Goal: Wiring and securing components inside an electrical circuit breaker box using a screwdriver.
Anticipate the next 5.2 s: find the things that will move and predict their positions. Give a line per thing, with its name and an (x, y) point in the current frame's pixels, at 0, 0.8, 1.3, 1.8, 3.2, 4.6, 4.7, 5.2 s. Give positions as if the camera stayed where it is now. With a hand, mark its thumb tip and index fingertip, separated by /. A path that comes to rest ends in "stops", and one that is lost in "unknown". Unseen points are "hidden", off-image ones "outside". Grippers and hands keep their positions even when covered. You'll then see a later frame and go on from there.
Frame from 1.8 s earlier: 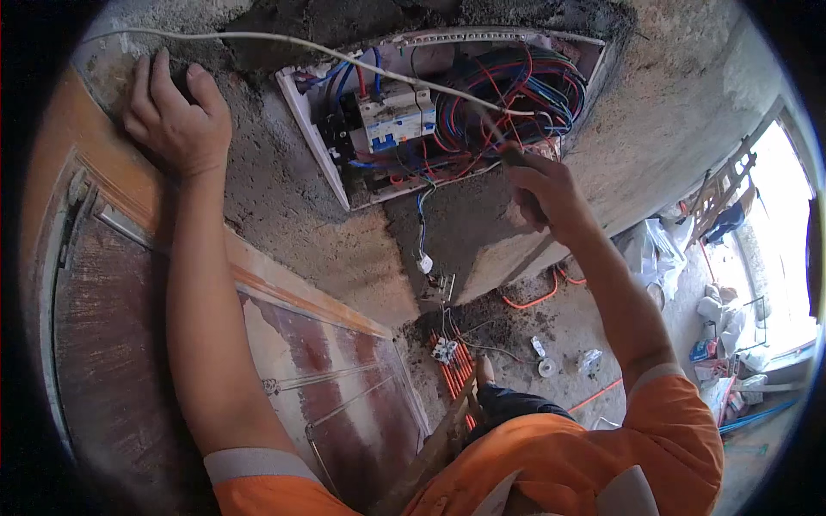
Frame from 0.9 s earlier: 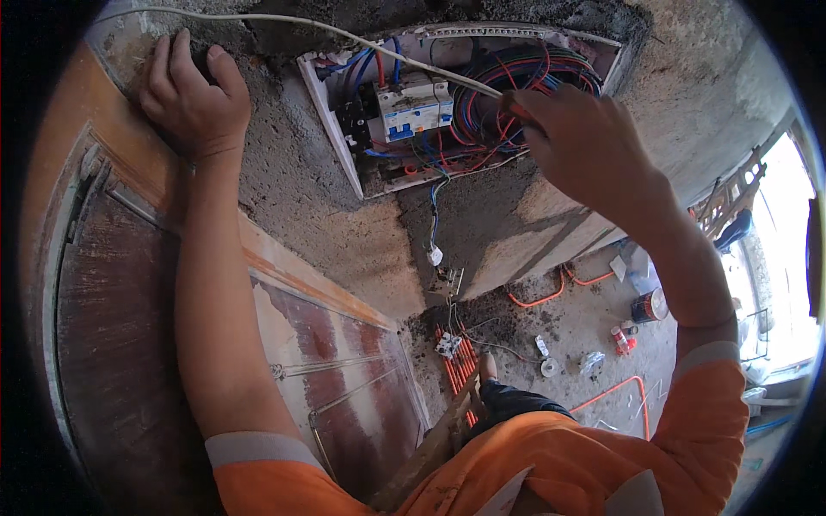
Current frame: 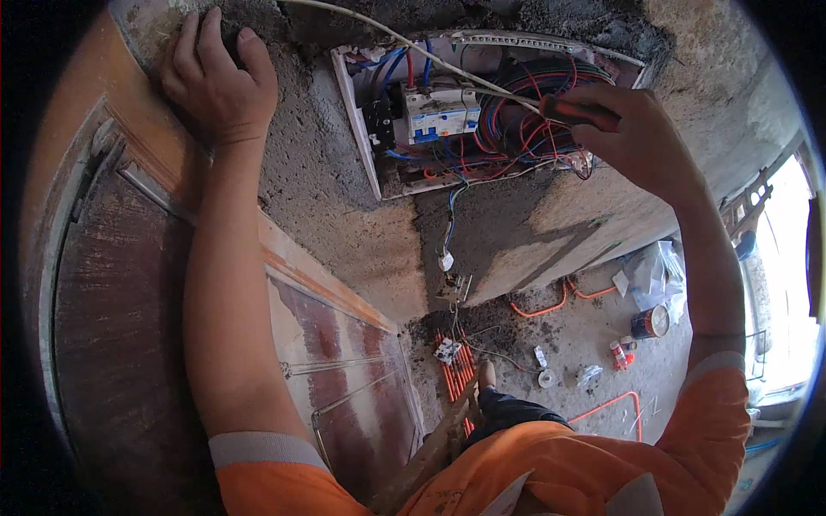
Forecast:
long screwdriver with orange and black handle: (547, 108) (499, 165) (540, 143) (545, 151) (502, 203) (473, 238) (465, 240) (440, 289)
right hand: (583, 130)/(574, 101) (550, 180)/(531, 149) (576, 172)/(566, 144) (578, 190)/(571, 157) (475, 183)/(478, 156) (456, 260)/(464, 271) (452, 259)/(458, 274) (436, 311)/(442, 312)

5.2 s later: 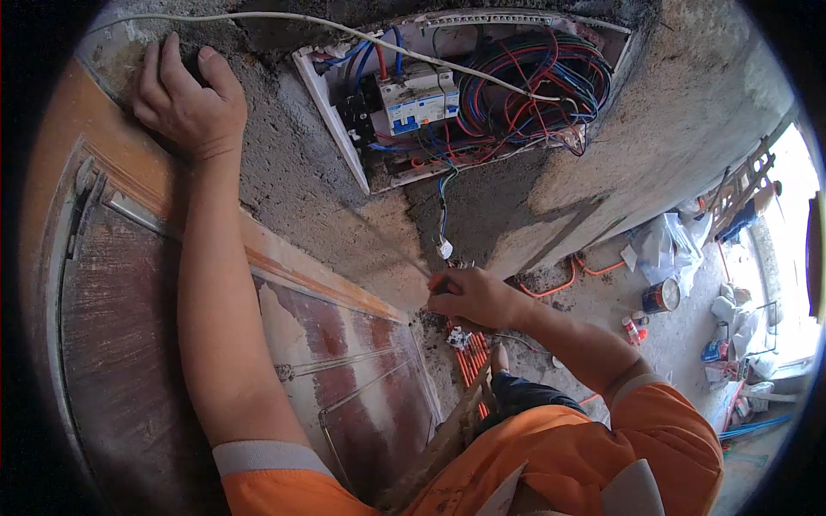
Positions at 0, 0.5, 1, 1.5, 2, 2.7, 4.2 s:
long screwdriver with orange and black handle: (435, 280) hidden hidden hidden hidden (545, 348) (415, 426)
left hand: (212, 47)/(180, 32) (203, 49)/(173, 35) (201, 56)/(160, 51) (188, 58)/(140, 65) (205, 55)/(167, 47) (485, 364)/(476, 365) outside
right hand: (431, 303)/(440, 303) (595, 238)/(596, 233) (685, 110)/(682, 108) (677, 113)/(679, 108) (669, 96)/(663, 96) (540, 359)/(544, 350) (420, 444)/(414, 437)

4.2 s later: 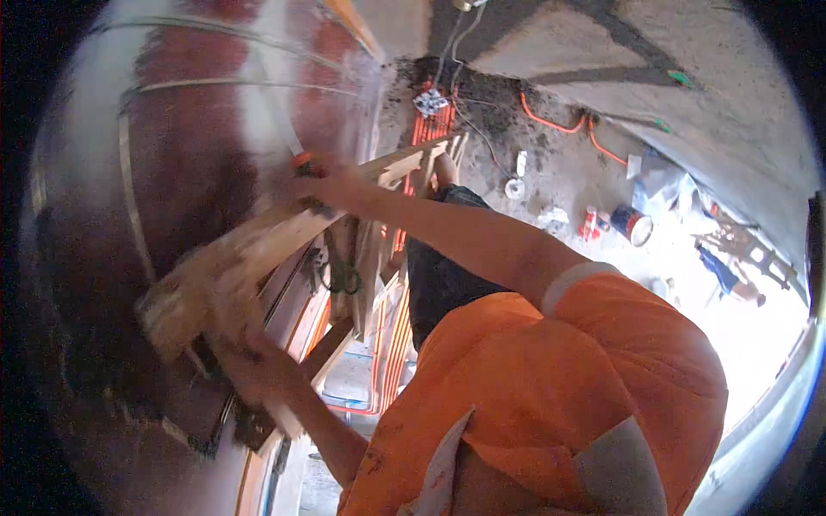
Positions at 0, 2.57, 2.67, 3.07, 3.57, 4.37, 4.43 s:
long screwdriver with orange and black handle: (302, 160) hidden hidden (558, 285) (580, 298) (556, 314) (549, 315)
left hand: (249, 321)/(219, 332) (425, 249)/(422, 246) (452, 263)/(446, 259) (522, 226)/(523, 217) (485, 205)/(485, 206) (618, 258)/(619, 257) (613, 267)/(614, 265)
right hand: (296, 189)/(295, 177) (562, 290)/(565, 285) (563, 308)/(562, 309) (553, 290)/(557, 290) (578, 297)/(577, 294) (557, 312)/(553, 310) (551, 313)/(546, 311)

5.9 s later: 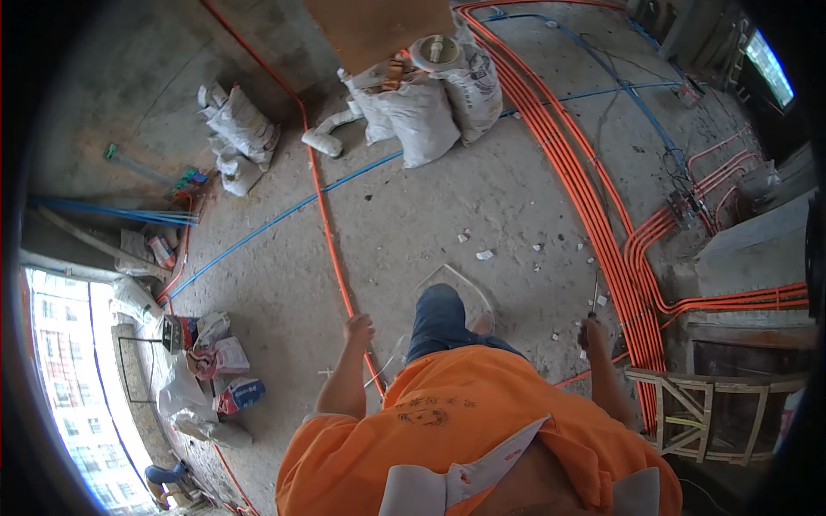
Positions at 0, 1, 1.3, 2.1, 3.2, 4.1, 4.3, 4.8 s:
long screwdriver with orange and black handle: (591, 316) (623, 157) (624, 125) hidden outside stops
round ceiling lamp fixture with bulb: (436, 52) (436, 52) (436, 52) (436, 52) (437, 57) (436, 27) (440, 30) (435, 42)
left hand: (370, 314)/(372, 316) (449, 111)/(446, 117) (455, 125)/(451, 134) (472, 46)/(472, 50) (435, 73)/(437, 86) (460, 48)/(450, 46) (463, 53)/(454, 53) (441, 74)/(439, 79)
right hand: (585, 320)/(586, 327) (611, 202)/(613, 212) (622, 129)/(627, 131) (610, 78)/(614, 79) outside stops

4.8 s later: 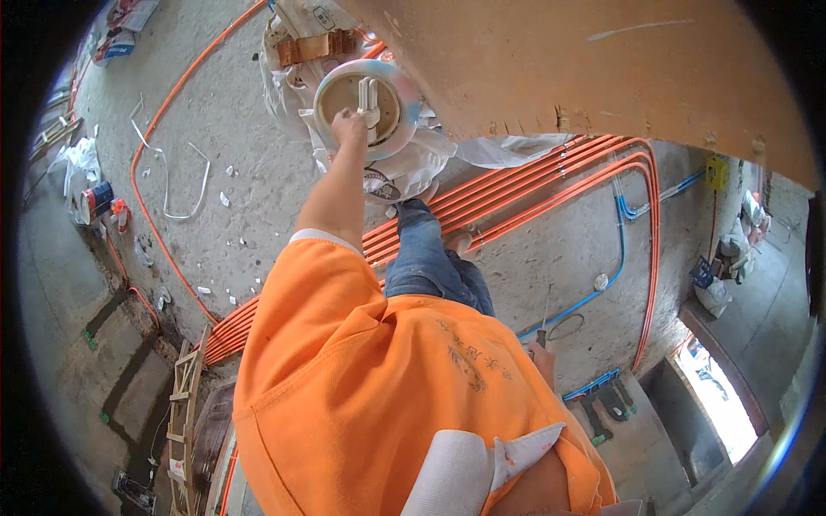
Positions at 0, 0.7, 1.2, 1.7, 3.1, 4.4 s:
long screwdriver with orange and black handle: (541, 333) (538, 337) (558, 351) (573, 352) (638, 277) (651, 274)
round ceiling lamp fixture with bulb: (361, 106) (375, 116) stops
blue and white cardboard box: (543, 90) (543, 90) (543, 90) (530, 80) (558, 84) (558, 84)
left hand: (353, 115)/(349, 112) (421, 173)/(421, 173) (490, 192)/(488, 188) (479, 100)/(466, 72) (531, 142)/(518, 117) (547, 158)/(542, 153)
right hand: (531, 342)/(534, 344) (530, 341)/(529, 344) (551, 351)/(550, 357) (575, 344)/(575, 348) (635, 285)/(634, 288) (648, 282)/(647, 286)

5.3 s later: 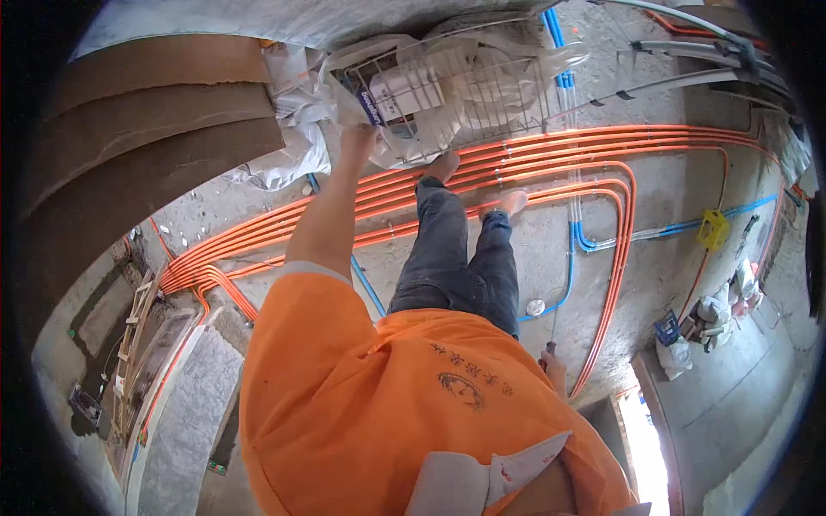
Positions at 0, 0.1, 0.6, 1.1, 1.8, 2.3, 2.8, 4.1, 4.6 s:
long screwdriver with orange and black handle: (551, 346) (533, 347) (497, 187) (516, 124) (502, 165) (498, 237) (448, 314) (152, 314) (126, 294)
metal wire rack: (452, 90) (459, 96) (446, 96) (459, 83) (430, 87) (445, 99) (445, 99) hidden hidden
blue and white cardboard box: (400, 93) (411, 97) (398, 71) (398, 68) (377, 70) (401, 77) (401, 77) hidden hidden
light blue face mask: hidden hidden hidden hidden (394, 128) (316, 166) (255, 288) (158, 322) (129, 299)
left hand: (379, 134)/(373, 136) (382, 129)/(380, 122) (371, 106)/(371, 102) (394, 125)/(392, 124) (372, 136)/(368, 136) (292, 202)/(295, 198) (261, 307)/(261, 302) (167, 329)/(170, 319) (133, 299)/(134, 294)
right hand: (543, 352)/(544, 355) (525, 354)/(527, 358) (489, 202)/(488, 211) (509, 151)/(509, 159) (496, 191)/(496, 197) (490, 258)/(494, 257) (449, 329)/(453, 322) (158, 322)/(160, 320) (131, 299)/(132, 299)

